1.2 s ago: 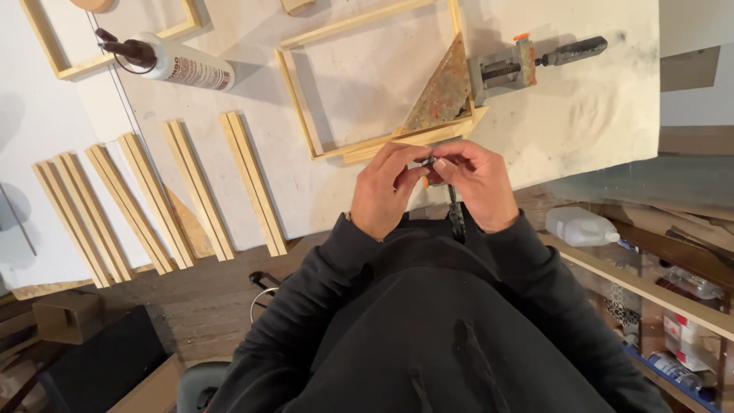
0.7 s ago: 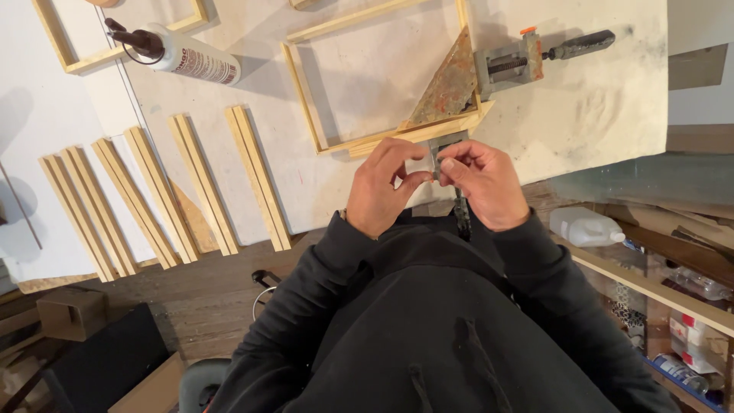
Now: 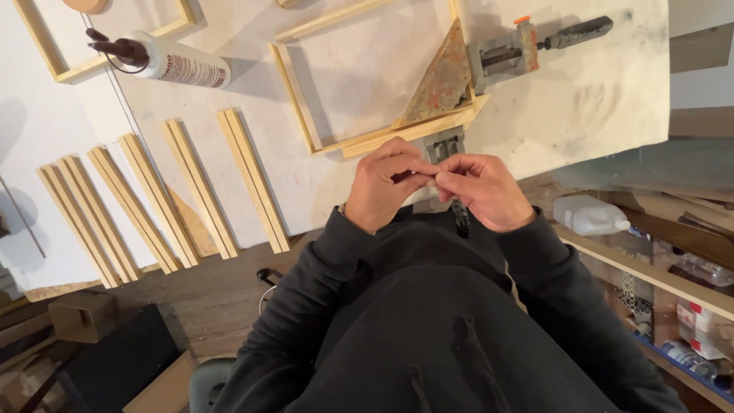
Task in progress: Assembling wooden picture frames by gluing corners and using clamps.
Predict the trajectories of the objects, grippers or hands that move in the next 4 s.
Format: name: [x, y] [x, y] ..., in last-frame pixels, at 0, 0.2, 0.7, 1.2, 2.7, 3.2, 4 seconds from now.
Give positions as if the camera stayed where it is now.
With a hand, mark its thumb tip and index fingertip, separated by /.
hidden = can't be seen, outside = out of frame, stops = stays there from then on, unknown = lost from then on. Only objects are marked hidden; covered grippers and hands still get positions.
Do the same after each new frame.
small metal nail: [436, 176] [438, 179] [433, 172] [442, 175] hidden [506, 186] [519, 174]
left hand: [428, 179]/[431, 166] [432, 183]/[437, 170] [416, 165]/[411, 163] [434, 179]/[442, 165] [442, 177]/[436, 172] [507, 190]/[504, 181] [517, 181]/[517, 175]
right hand: [444, 176]/[438, 177] [448, 177]/[441, 180] [450, 171]/[444, 175] [452, 176]/[446, 176] [455, 150]/[451, 153] [510, 183]/[505, 189] [522, 171]/[519, 175]

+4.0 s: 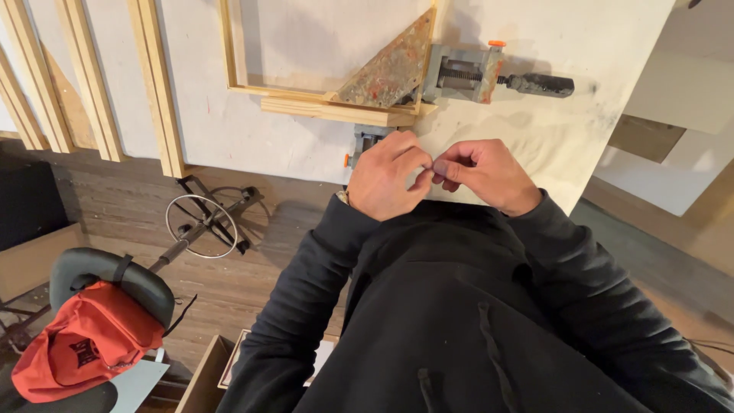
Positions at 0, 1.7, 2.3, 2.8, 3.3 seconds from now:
hammer with wooden handle: hidden hidden [476, 163] [444, 148] [438, 138]
left hand: [425, 173]/[424, 166] [415, 132]/[412, 131] [404, 125]/[399, 127] [407, 122]/[402, 122] [406, 119]/[400, 120]

